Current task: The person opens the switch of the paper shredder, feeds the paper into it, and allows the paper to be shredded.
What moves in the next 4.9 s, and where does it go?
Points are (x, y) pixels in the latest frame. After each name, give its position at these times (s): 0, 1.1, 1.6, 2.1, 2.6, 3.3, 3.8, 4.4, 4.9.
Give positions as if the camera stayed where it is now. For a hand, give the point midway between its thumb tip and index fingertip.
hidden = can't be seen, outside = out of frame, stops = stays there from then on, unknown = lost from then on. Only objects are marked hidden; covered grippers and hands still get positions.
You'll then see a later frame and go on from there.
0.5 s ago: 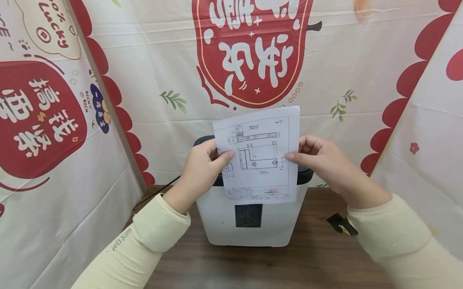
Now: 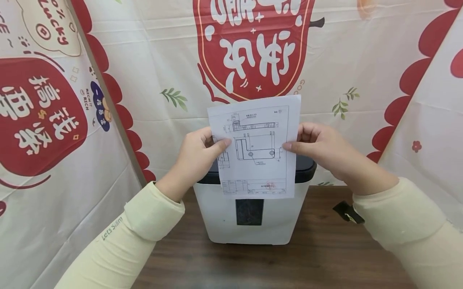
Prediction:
white paper with technical drawing: (255, 149) (252, 123) (246, 118) (243, 116) (242, 114) (244, 120) (244, 123) (244, 129) (243, 134)
left hand: (240, 138) (236, 111) (231, 104) (229, 101) (229, 100) (233, 108) (233, 114) (234, 122) (233, 127)
right hand: (289, 142) (283, 116) (277, 111) (272, 110) (272, 110) (271, 114) (272, 119) (272, 123) (272, 128)

